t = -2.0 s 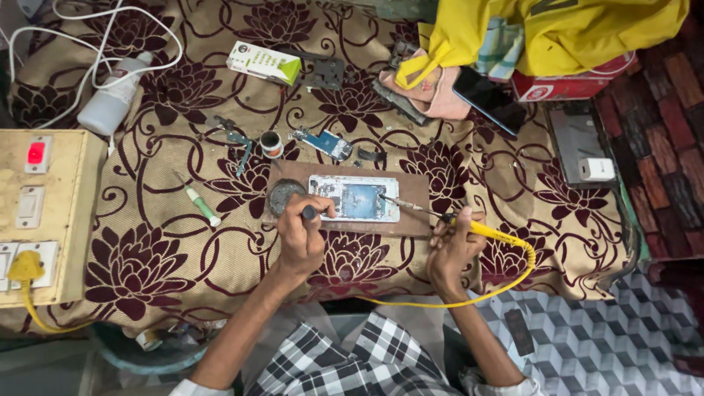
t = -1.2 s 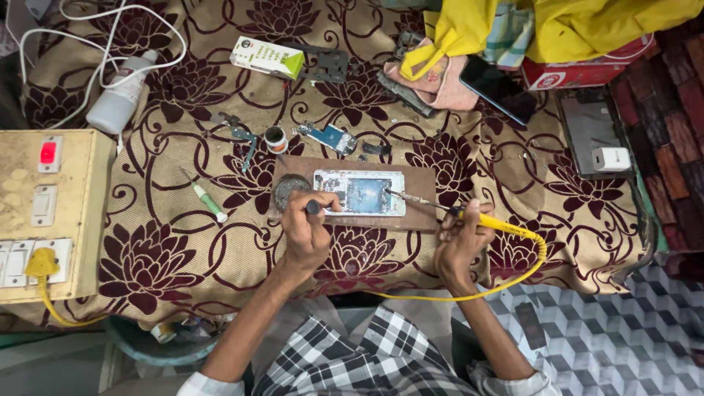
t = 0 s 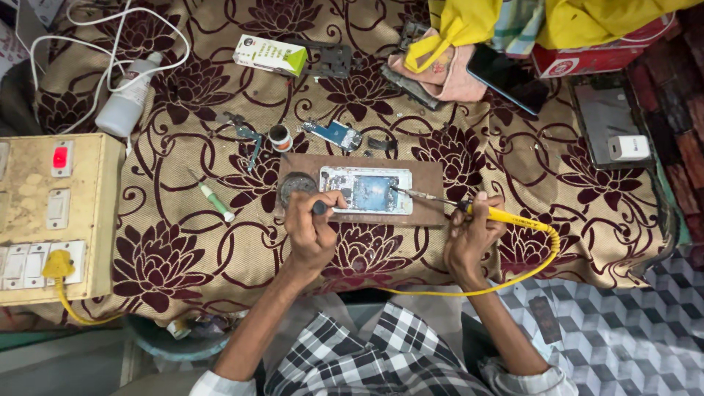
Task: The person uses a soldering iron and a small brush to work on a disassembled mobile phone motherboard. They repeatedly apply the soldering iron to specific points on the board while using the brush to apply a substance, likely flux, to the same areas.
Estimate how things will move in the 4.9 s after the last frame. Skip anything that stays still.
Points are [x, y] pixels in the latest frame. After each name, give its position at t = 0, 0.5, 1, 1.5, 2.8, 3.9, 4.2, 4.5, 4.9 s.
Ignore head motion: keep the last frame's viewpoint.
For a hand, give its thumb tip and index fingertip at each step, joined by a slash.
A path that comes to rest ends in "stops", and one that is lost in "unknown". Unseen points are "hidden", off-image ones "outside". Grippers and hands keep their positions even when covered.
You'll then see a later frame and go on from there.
small black-handled tool: [322, 208] [332, 209] [329, 210] [317, 210] [329, 209] [377, 137] [380, 145] [381, 149] [382, 154]
left hand: [321, 205]/[327, 204] [323, 209]/[333, 204] [322, 205]/[332, 202] [318, 210]/[321, 208] [327, 213]/[333, 202] [373, 128]/[379, 131] [375, 133]/[386, 137] [377, 140]/[384, 135] [378, 145]/[384, 143]

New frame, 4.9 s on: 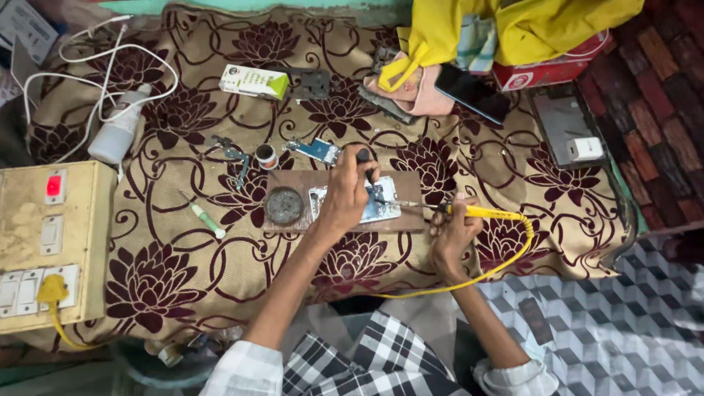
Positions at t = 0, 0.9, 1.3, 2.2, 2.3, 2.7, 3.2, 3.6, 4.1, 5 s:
left hand: [364, 164]/[369, 162] [365, 169]/[374, 164] [366, 169]/[375, 167] [372, 168]/[381, 166] [375, 168]/[385, 167] [364, 165]/[369, 169] [362, 166]/[367, 161] [367, 163]/[373, 158] [367, 163]/[370, 162] [364, 161]/[367, 159]

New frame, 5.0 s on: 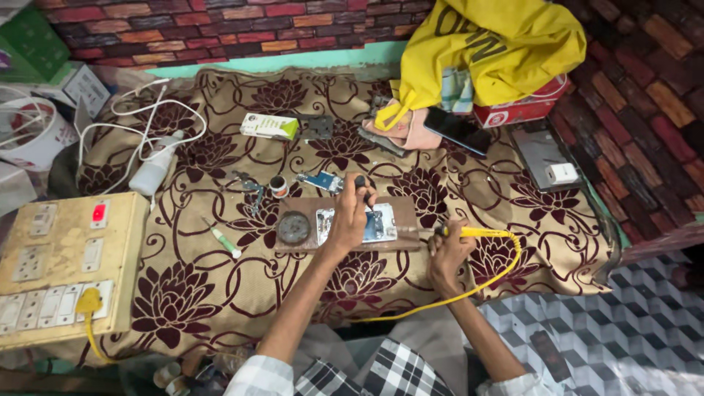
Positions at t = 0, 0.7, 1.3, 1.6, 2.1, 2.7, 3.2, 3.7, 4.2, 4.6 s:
yellow soldering iron: [449, 231] [442, 229] [441, 229] [446, 227] [445, 228] [444, 228] [443, 226] [442, 231] [442, 229] [435, 207]
right hand: [452, 218]/[452, 230] [445, 217]/[445, 231] [446, 217]/[445, 230] [452, 214]/[449, 227] [450, 218]/[449, 228] [450, 218]/[448, 229] [447, 213]/[447, 224] [448, 219]/[446, 233] [448, 217]/[448, 231] [427, 194]/[433, 213]

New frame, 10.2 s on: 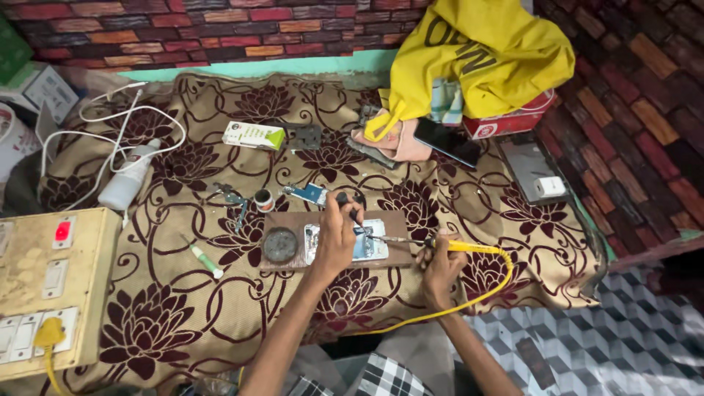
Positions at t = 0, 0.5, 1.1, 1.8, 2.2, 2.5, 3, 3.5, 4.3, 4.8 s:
small black-handled tool: [351, 211] [347, 211] [318, 221] [300, 243] [297, 246] [300, 246] [301, 248] [298, 248] [301, 246] [294, 246]
left hand: [345, 203]/[350, 200] [345, 203]/[348, 202] [310, 213]/[321, 216] [299, 241]/[303, 240] [296, 243]/[300, 244] [300, 245]/[300, 246] [300, 249]/[300, 246] [298, 247]/[301, 246] [301, 246]/[300, 246] [294, 245]/[293, 245]

